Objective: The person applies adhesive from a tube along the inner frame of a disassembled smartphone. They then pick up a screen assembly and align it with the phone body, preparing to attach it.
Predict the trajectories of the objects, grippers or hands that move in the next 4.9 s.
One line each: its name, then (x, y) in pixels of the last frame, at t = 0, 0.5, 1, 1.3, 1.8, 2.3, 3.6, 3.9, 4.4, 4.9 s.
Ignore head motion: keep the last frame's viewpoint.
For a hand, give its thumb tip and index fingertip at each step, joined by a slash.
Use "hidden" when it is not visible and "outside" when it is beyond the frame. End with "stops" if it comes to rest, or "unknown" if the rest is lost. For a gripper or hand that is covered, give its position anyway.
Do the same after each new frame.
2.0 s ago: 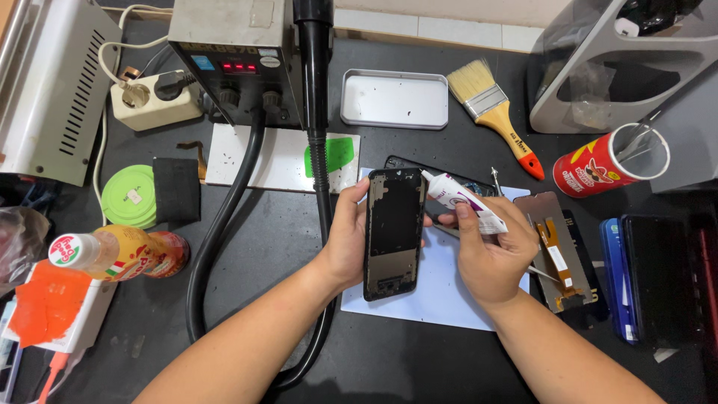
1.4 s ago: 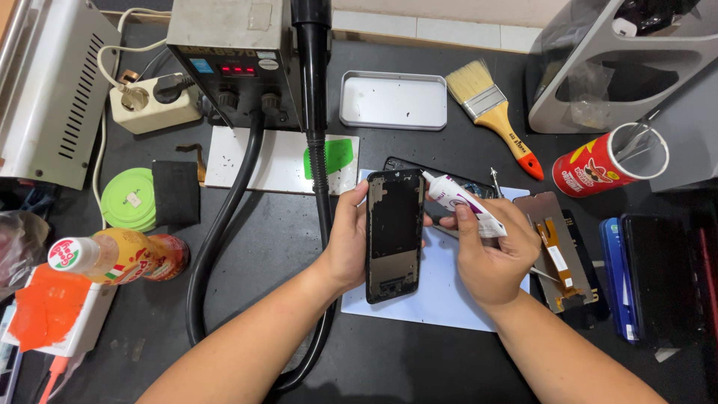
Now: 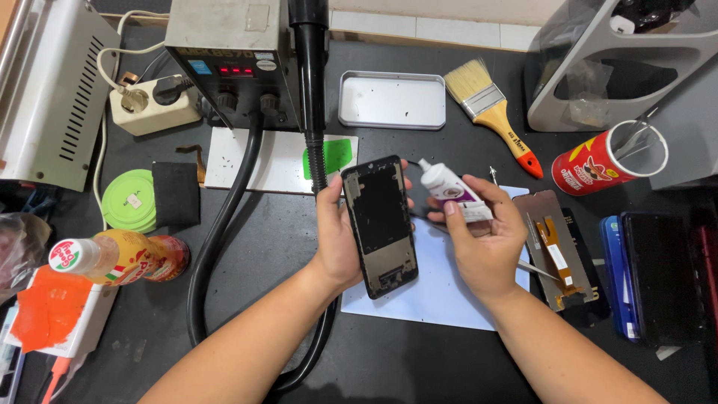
black smartphone inner frame: (379, 227) (383, 231) (398, 241) stops
white and purple glue tube: (454, 192) (445, 206) (445, 212) (447, 214) (445, 215) (443, 217) stops
left hand: (336, 174)/(404, 165) (340, 195)/(394, 176) (362, 204)/(406, 186) (365, 204)/(406, 185) (372, 206)/(405, 184) (366, 204)/(405, 183) (364, 232)/(396, 182) stops
right hand: (451, 204)/(459, 181) (441, 212)/(440, 201) (439, 216)/(446, 207) (440, 215)/(446, 206) (438, 216)/(447, 209) (435, 220)/(445, 211) stops

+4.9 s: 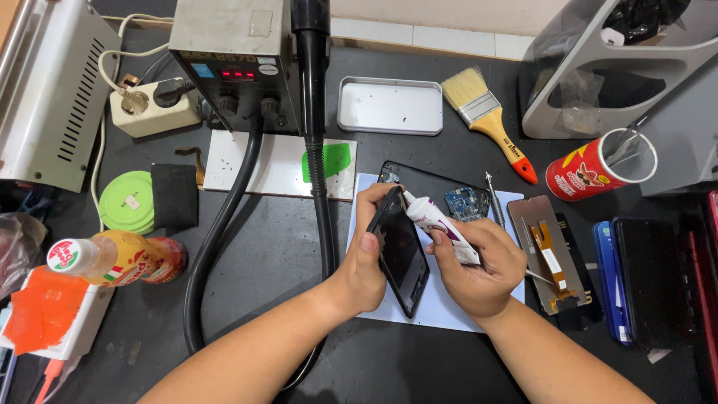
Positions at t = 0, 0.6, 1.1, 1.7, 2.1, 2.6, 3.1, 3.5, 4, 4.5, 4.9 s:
black smartphone inner frame: (398, 249) (397, 248) (396, 246) (394, 244) (393, 243) (392, 242) (391, 240) (391, 238) (386, 236) stops
left hand: (367, 239)/(395, 190) (365, 239)/(394, 188) (364, 231)/(394, 186) (362, 229)/(392, 185) (359, 229)/(391, 184) (358, 228)/(389, 184) (357, 226)/(389, 184) (356, 223)/(388, 183) (346, 216)/(385, 180) (345, 216)/(383, 176) (341, 217)/(380, 175)

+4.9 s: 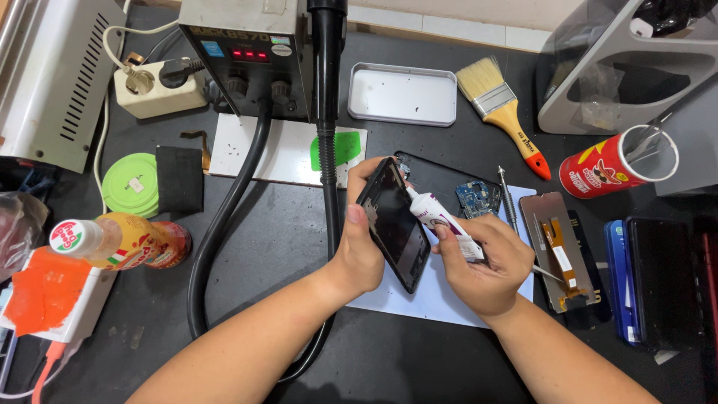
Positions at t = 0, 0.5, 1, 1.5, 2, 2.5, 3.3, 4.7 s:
black smartphone inner frame: (394, 224) (390, 222) (388, 218) (384, 214) (379, 211) (375, 208) (368, 203) (357, 200)
left hand: (353, 207)/(392, 165) (348, 207)/(387, 162) (344, 203)/(381, 160) (337, 202)/(374, 155) (333, 201)/(369, 151) (326, 197)/(365, 149) (315, 199)/(354, 146) (298, 216)/(336, 144)

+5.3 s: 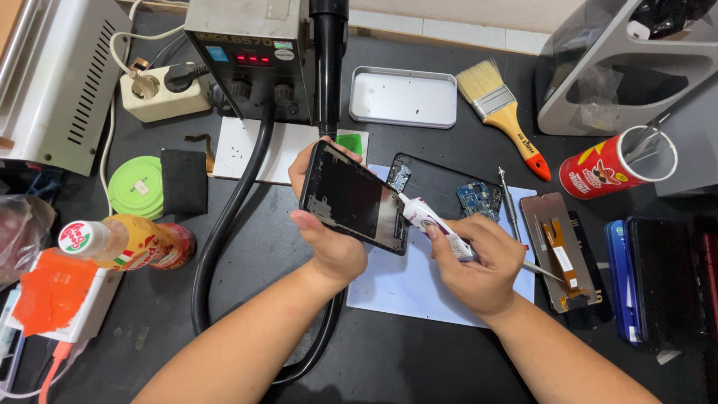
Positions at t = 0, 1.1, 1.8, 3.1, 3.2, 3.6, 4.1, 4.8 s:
black smartphone inner frame: (353, 199) (350, 199) (350, 197) (347, 195) (346, 196) (347, 195) (337, 205) (351, 253)
white and purple glue tube: (438, 228) (439, 228) (439, 228) (438, 229) (437, 229) (481, 202) (470, 212) (448, 275)
left hand: (293, 216)/(330, 145) (287, 223)/(323, 147) (291, 227)/(322, 150) (293, 225)/(318, 148) (290, 223)/(316, 146) (283, 219)/(317, 142) (248, 189)/(306, 133) (288, 201)/(365, 177)
right hand: (431, 230)/(437, 220) (432, 226)/(437, 221) (432, 226)/(437, 221) (431, 228)/(438, 224) (432, 229)/(439, 225) (476, 210)/(482, 195) (480, 225)/(475, 199) (469, 283)/(478, 263)

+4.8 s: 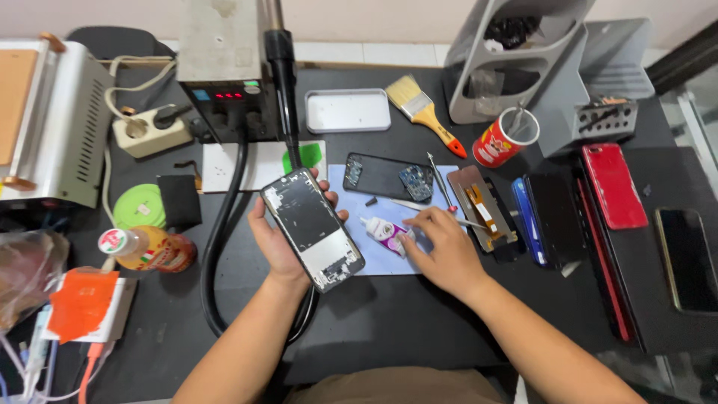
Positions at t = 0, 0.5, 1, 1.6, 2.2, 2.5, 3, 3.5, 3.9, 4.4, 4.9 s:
screen assembly with orange flex cable: (482, 208) (477, 204) (475, 201) (489, 193) (515, 160) (492, 168) (457, 188) (462, 190) (438, 202) (413, 196) (383, 215)
left hand: (258, 196)/(314, 171) (264, 196)/(324, 177) (263, 198)/(322, 179) (265, 198)/(324, 179) (260, 195)/(318, 176) (259, 195)/(318, 175) (261, 196)/(319, 175) (269, 193)/(327, 173) (271, 199)/(327, 180) (275, 209)/(323, 186) (269, 219)/(309, 184)
right hand: (405, 240)/(410, 224) (483, 208)/(501, 190) (475, 236)/(498, 193) (494, 233)/(514, 188) (515, 206)/(524, 150) (478, 233)/(503, 150) (455, 245)/(465, 175) (481, 247)/(452, 174) (480, 216)/(437, 183) (435, 227)/(423, 196) (407, 251)/(399, 214)

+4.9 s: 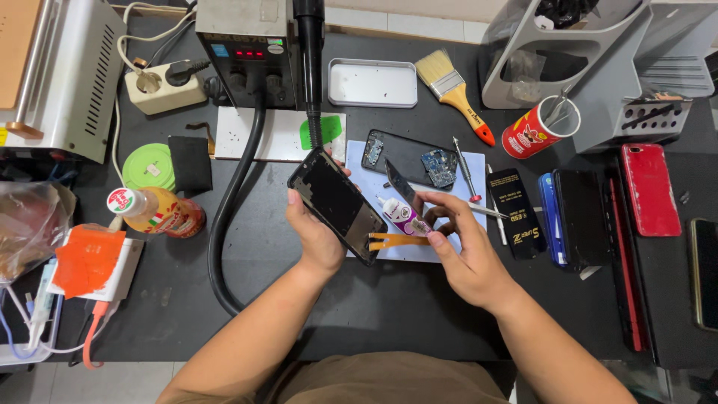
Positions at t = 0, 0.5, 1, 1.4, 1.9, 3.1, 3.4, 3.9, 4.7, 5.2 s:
black smartphone inner frame: (338, 205) (335, 204) (335, 203) (342, 208) (348, 207) (380, 210) (377, 207) (379, 207) (384, 213) (386, 215)
screen assembly with orange flex cable: (406, 194) (403, 203) (398, 210) (411, 202) (418, 199) (403, 203) (394, 210) stops
left hand: (285, 188)/(329, 154) (287, 190)/(331, 163) (288, 191)/(325, 156) (298, 193)/(332, 160) (316, 190)/(344, 168) (372, 208)/(367, 163) (379, 215)/(372, 165) (382, 217)/(376, 167) (383, 223)/(379, 170) (381, 232)/(384, 172)
right hand: (430, 234)/(425, 194) (425, 241)/(424, 200) (422, 246)/(422, 203) (423, 240)/(425, 197) (425, 239)/(430, 192) (408, 250)/(409, 200) (405, 255)/(401, 206) (405, 256)/(401, 206) (403, 264)/(397, 214) (404, 270)/(397, 218)

